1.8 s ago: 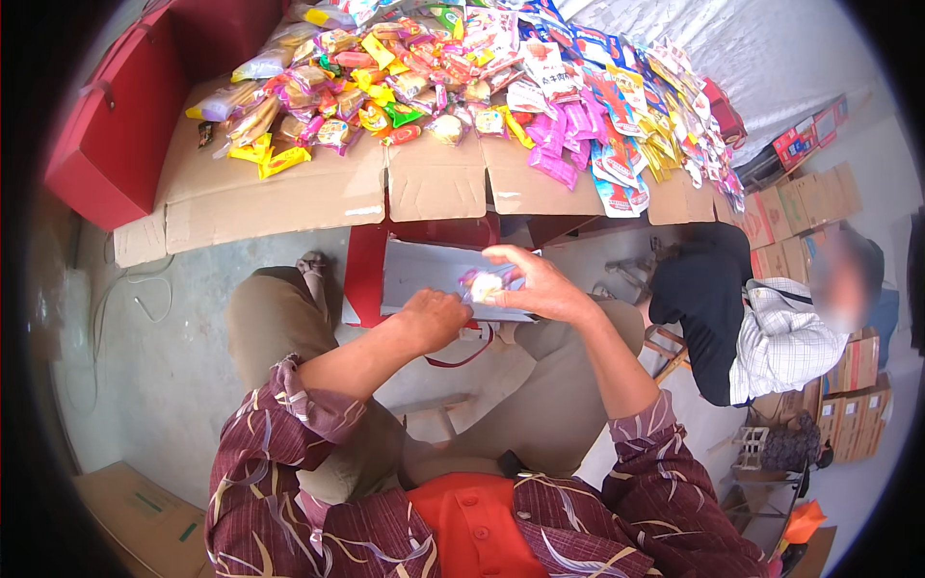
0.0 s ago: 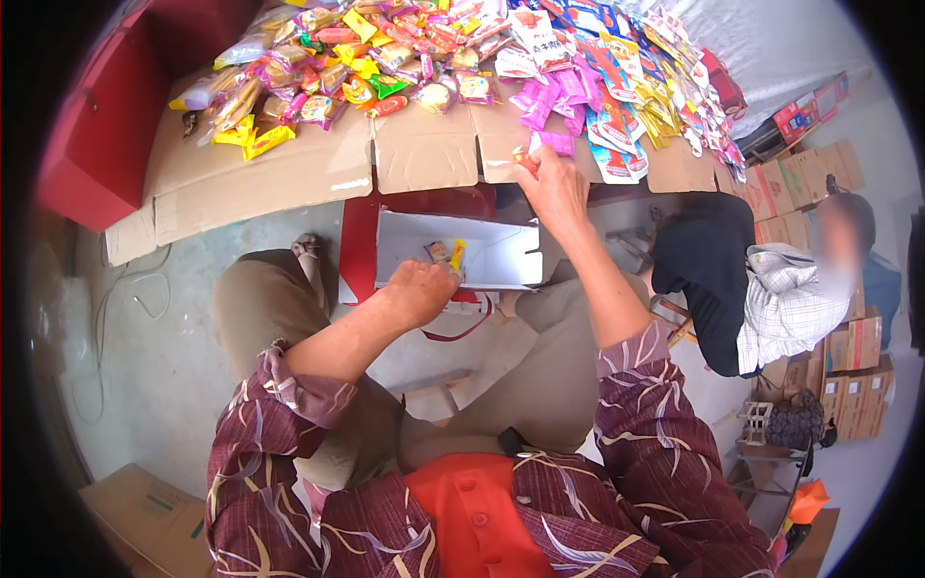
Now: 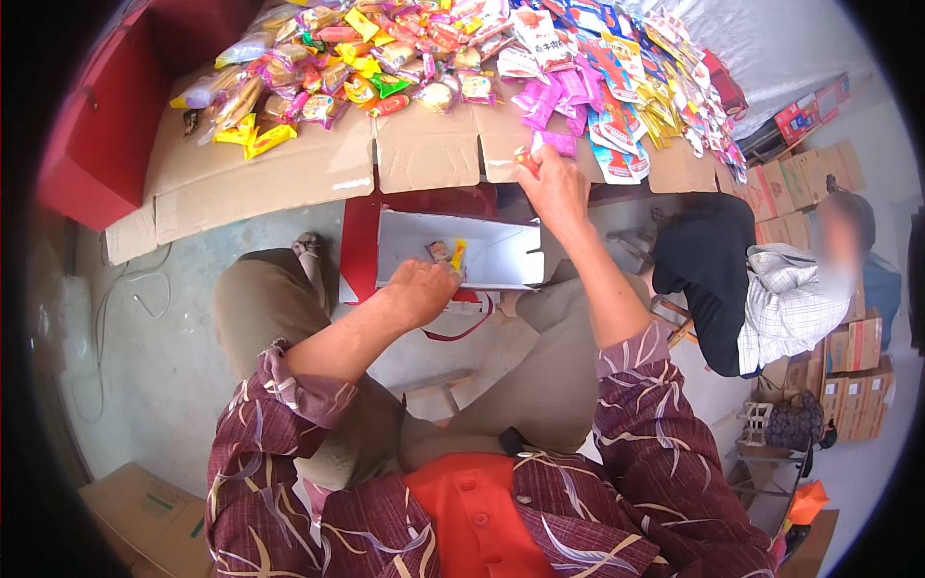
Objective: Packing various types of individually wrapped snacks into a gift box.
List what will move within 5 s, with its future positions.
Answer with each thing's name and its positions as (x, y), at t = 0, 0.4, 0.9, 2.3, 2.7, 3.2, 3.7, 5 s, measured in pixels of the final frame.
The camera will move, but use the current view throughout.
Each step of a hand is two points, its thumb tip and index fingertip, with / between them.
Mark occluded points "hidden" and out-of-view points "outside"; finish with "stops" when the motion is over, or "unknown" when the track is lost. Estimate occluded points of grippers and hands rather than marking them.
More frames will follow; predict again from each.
small red candy: (522, 158) (462, 273) hidden hidden hidden hidden hidden hidden
orange-red sausage-shaped snack: (387, 105) (387, 105) hidden hidden hidden hidden (423, 99) hidden
yellow-orange wrapped snack: (357, 91) (357, 91) (357, 91) (373, 104) (377, 110) (407, 84) (405, 89) (418, 249)
green wrapped snack: (387, 85) (387, 85) (387, 85) (387, 85) (386, 87) (385, 89) (383, 91) (392, 111)
left hand: (435, 291)/(444, 286) (433, 295)/(444, 287) (434, 299)/(444, 290) (432, 299)/(440, 295) (432, 298)/(438, 296) (432, 299)/(438, 295) (433, 299)/(436, 297) (412, 302)/(415, 294)
right hand: (520, 169)/(537, 163) (490, 204)/(504, 193) (385, 116)/(358, 103) (387, 114)/(358, 95) (391, 117)/(363, 96) (411, 93)/(399, 69) (413, 101)/(403, 79) (468, 213)/(466, 216)

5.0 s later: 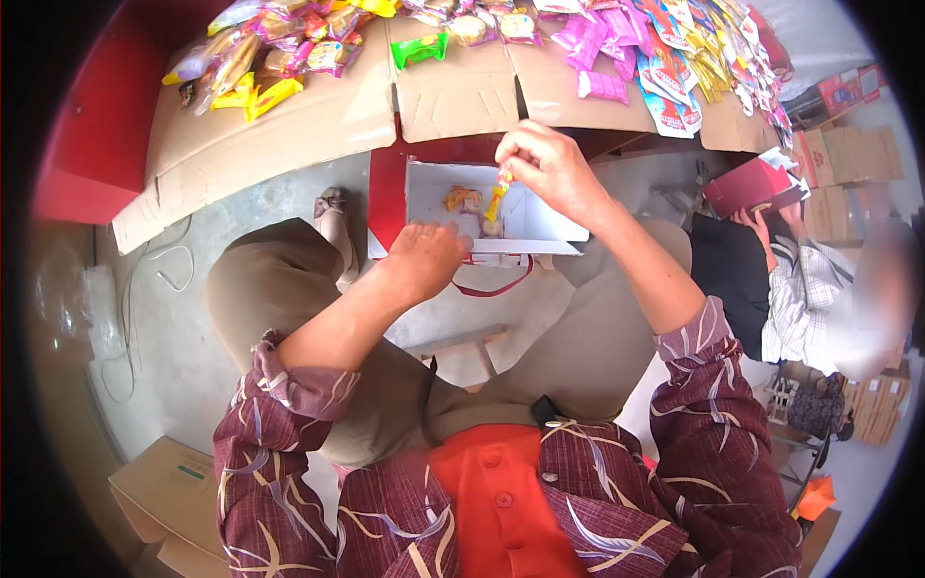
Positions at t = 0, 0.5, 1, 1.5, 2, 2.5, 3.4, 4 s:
pink-purple snack packet: (603, 87) (603, 87) (603, 87) (578, 98) (474, 220) stops
white and red snack pouch: outside outside outside outside outside outside outside (477, 198)
left hand: (446, 259)/(449, 250) (449, 269)/(459, 257) (518, 260)/(531, 250) (534, 265)/(531, 261) (534, 275)/(527, 271) (527, 268)/(524, 263) (526, 267)/(522, 260) (527, 299)/(529, 286)
right hand: (509, 162)/(508, 166) (543, 156)/(539, 150) (588, 130)/(590, 117) (598, 115)/(592, 84) (537, 179)/(530, 149) (541, 80)/(532, 52) outside (535, 208)/(511, 191)

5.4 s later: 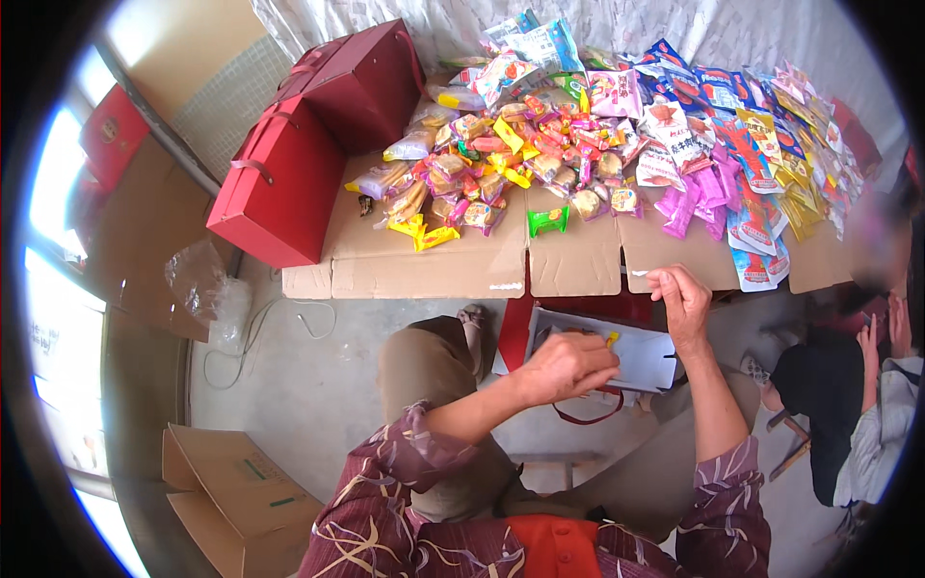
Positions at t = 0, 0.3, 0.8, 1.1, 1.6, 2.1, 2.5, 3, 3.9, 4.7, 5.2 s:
pastry in clear wrapper with yellow end: (371, 184) (371, 184) (376, 174) (349, 166) (605, 348) (654, 372) stops
blue and red snack pouch: (754, 228) (754, 228) (754, 228) (754, 228) (754, 228) (754, 228) (754, 228) (754, 228) (781, 252) (635, 360) (619, 359)
left hand: (609, 375)/(611, 366) (417, 208)/(419, 191) (364, 187)/(366, 170) (315, 180)/(317, 171) (581, 325)/(583, 322) (573, 315)/(586, 308) (554, 309)/(567, 300) (563, 308)/(569, 301) stops
right hand: (663, 273)/(653, 278) (690, 270)/(676, 275) (691, 263)/(673, 269) (695, 264)/(680, 270) (704, 253)/(686, 257) (724, 249)/(705, 254) (791, 264)/(775, 256) (770, 258)/(763, 249) (824, 289)/(810, 277) (662, 332)/(656, 343) (684, 293)/(670, 300)

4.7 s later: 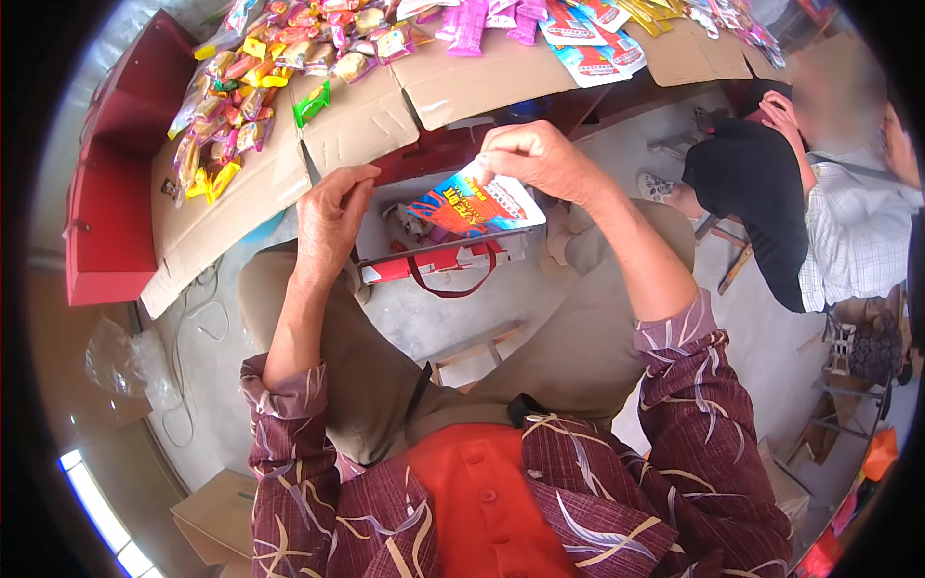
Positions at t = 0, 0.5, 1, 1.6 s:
right hand: (482, 160)/(485, 176) (496, 109)/(489, 124) (661, 89)/(638, 87) (614, 52)/(595, 50)

